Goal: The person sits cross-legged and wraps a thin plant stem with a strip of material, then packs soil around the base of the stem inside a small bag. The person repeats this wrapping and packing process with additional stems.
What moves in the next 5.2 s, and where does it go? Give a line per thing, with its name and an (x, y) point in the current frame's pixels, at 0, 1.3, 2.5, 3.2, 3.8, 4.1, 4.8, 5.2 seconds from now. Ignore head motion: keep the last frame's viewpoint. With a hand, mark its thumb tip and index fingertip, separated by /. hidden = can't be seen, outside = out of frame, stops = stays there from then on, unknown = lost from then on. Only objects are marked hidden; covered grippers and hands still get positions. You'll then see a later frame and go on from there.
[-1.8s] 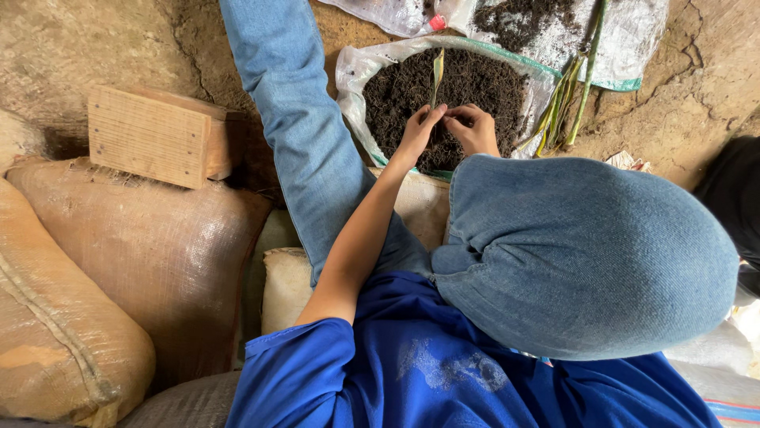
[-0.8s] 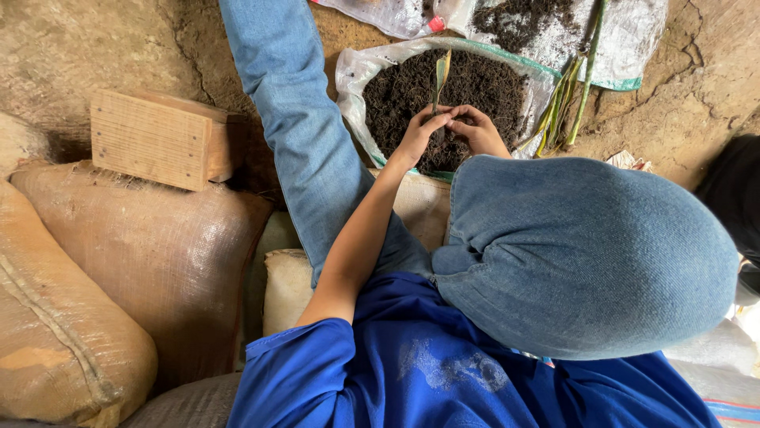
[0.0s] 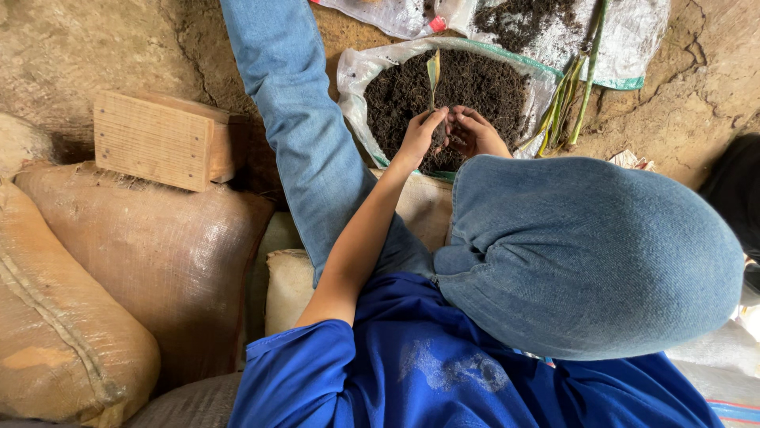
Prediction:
green leafy plant cutting with soil ball: (435, 103) (433, 102) (413, 104) (423, 111) (435, 114) (430, 111) (422, 111) (416, 114)
left hand: (448, 101)/(456, 112) (447, 103)/(454, 109) (413, 98)/(426, 100) (436, 96)/(436, 98) (445, 113)/(451, 111) (452, 108)/(445, 106) (435, 96)/(432, 105) (418, 94)/(421, 94)
right hand: (454, 104)/(448, 98) (438, 108)/(424, 100) (452, 98)/(449, 85) (440, 133)/(438, 122) (430, 137)/(437, 110) (450, 118)/(447, 100) (430, 135)/(428, 125) (441, 112)/(439, 104)

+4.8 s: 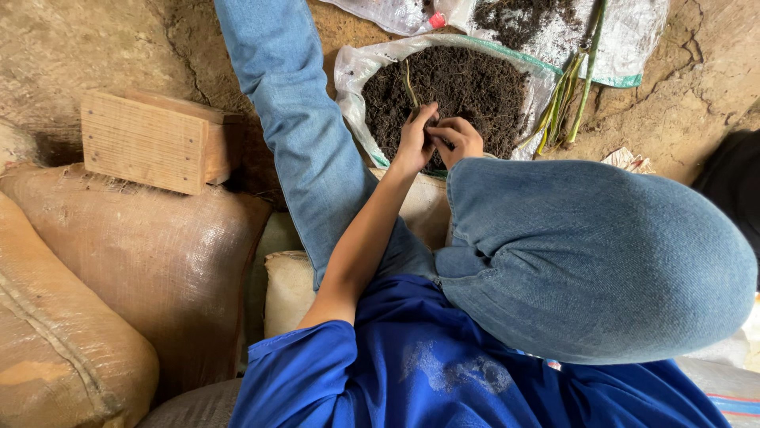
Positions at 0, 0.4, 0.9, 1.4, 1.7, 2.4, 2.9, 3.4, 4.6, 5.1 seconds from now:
left hand: (435, 95)/(432, 104) (417, 93)/(420, 92) (411, 90)/(420, 91) (417, 93)/(433, 97) (412, 88)/(432, 95) (425, 95)/(438, 107) (426, 95)/(428, 95) (432, 93)/(439, 103) (430, 92)/(430, 97) (429, 97)/(417, 96)
right hand: (430, 134)/(428, 125) (441, 112)/(439, 103) (439, 101)/(429, 90) (459, 122)/(450, 100) (442, 125)/(438, 101) (427, 133)/(422, 126) (447, 137)/(446, 119) (431, 152)/(436, 120) (429, 147)/(441, 115) (440, 133)/(425, 110)

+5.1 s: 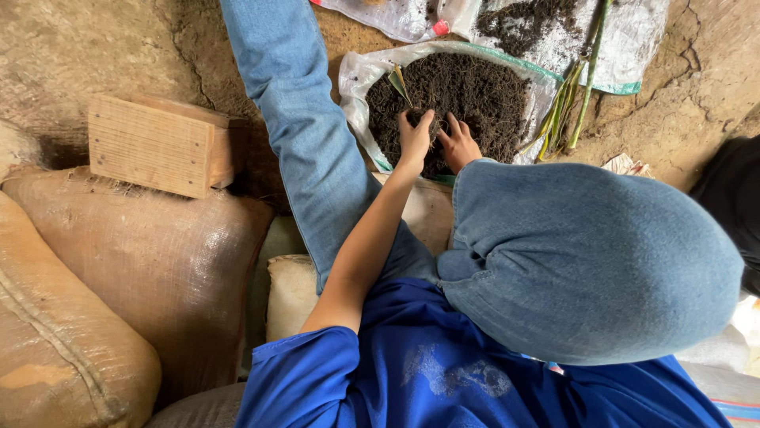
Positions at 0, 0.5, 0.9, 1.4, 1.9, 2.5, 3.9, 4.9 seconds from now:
green leafy plant cutting with soil ball: (414, 112) (417, 112) (419, 112) (429, 114) (438, 119) (431, 115) (447, 114) (421, 116)
left hand: (433, 102)/(420, 101) (435, 103)/(429, 102) (439, 105)/(430, 104) (425, 102)/(440, 91) (437, 98)/(446, 107) (420, 102)/(445, 97) (466, 120)/(455, 114) (416, 95)/(427, 103)
right hand: (443, 138)/(428, 116) (452, 114)/(454, 101) (466, 101)/(459, 110) (487, 109)/(465, 115) (478, 110)/(465, 117) (451, 116)/(457, 89) (453, 114)/(453, 94) (439, 137)/(436, 127)

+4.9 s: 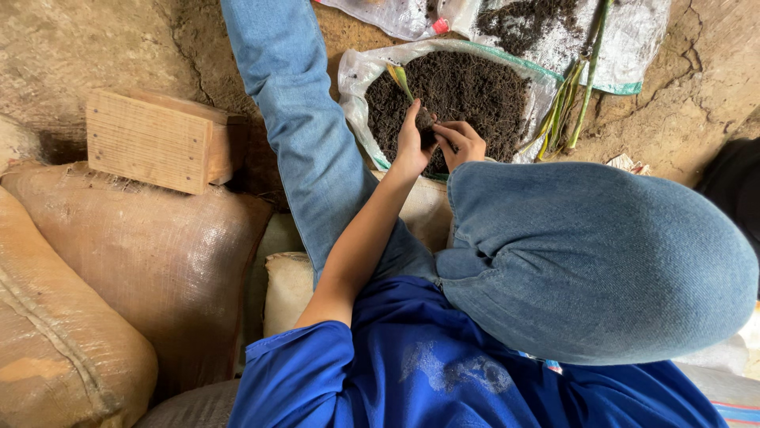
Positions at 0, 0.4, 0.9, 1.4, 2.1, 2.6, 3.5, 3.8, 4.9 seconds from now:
left hand: (415, 93)/(426, 102) (419, 95)/(430, 105) (417, 100)/(430, 111) (415, 94)/(426, 105) (421, 96)/(432, 103) (408, 96)/(429, 107) (427, 99)/(442, 105) (428, 102)/(424, 104) (436, 101)/(428, 104)
right hand: (438, 136)/(435, 126) (430, 144)/(427, 134) (431, 147)/(422, 135) (437, 141)/(443, 130) (427, 151)/(440, 125) (425, 150)/(428, 126) (430, 150)/(440, 116) (444, 139)/(452, 112) (462, 86)/(464, 101)

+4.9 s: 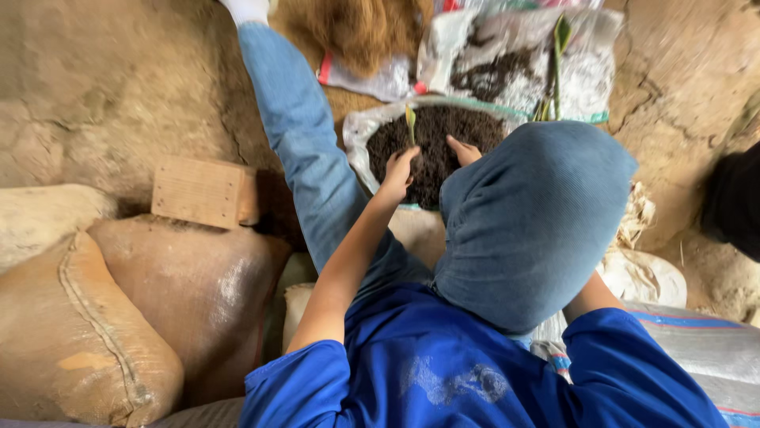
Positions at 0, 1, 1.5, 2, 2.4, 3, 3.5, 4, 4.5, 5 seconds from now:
green leafy plant cutting with soil ball: (413, 149) (416, 148) (428, 144) (445, 139) (458, 90) (440, 113) (423, 126) (445, 142) (451, 139) (457, 120)
left hand: (421, 140)/(416, 145) (427, 144)/(422, 142) (447, 140)/(439, 132) (466, 139)/(456, 144) (484, 91)/(457, 87) (443, 101)/(444, 105) (424, 133)/(425, 128) (436, 139)/(444, 145) (443, 132)/(453, 131) (445, 106)/(460, 117)
right hand: (438, 124)/(445, 138) (458, 131)/(457, 149) (455, 121)/(456, 126) (489, 140)/(493, 168) (517, 136)/(504, 127) (501, 59)/(516, 84) (509, 98)/(494, 103) (485, 136)/(465, 139) (487, 147)/(471, 128) (484, 127)/(476, 117)

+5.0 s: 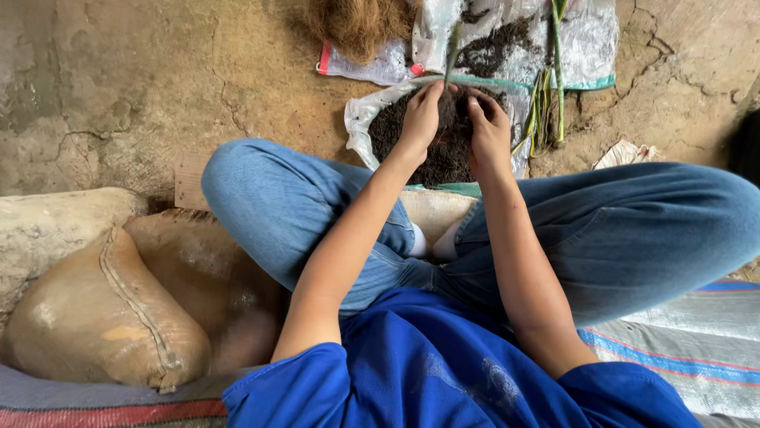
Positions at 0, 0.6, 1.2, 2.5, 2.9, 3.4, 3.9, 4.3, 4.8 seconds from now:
green leafy plant cutting with soil ball: (448, 95) (433, 121) (439, 113) (423, 120) (423, 122) (452, 120) (425, 117) (415, 118) (408, 118)
left hand: (435, 82)/(451, 92) (424, 119)/(430, 114) (441, 113)/(445, 108) (423, 117)/(432, 128) (426, 121)/(434, 131) (455, 139)/(453, 127) (420, 112)/(434, 114) (403, 114)/(424, 110) (407, 110)/(416, 118)
right hand: (474, 98)/(466, 90) (454, 136)/(448, 115) (446, 127)/(444, 114) (441, 132)/(439, 124) (431, 137)/(431, 127) (455, 123)/(452, 117) (436, 136)/(439, 115) (420, 144)/(429, 120) (413, 148)/(418, 122)

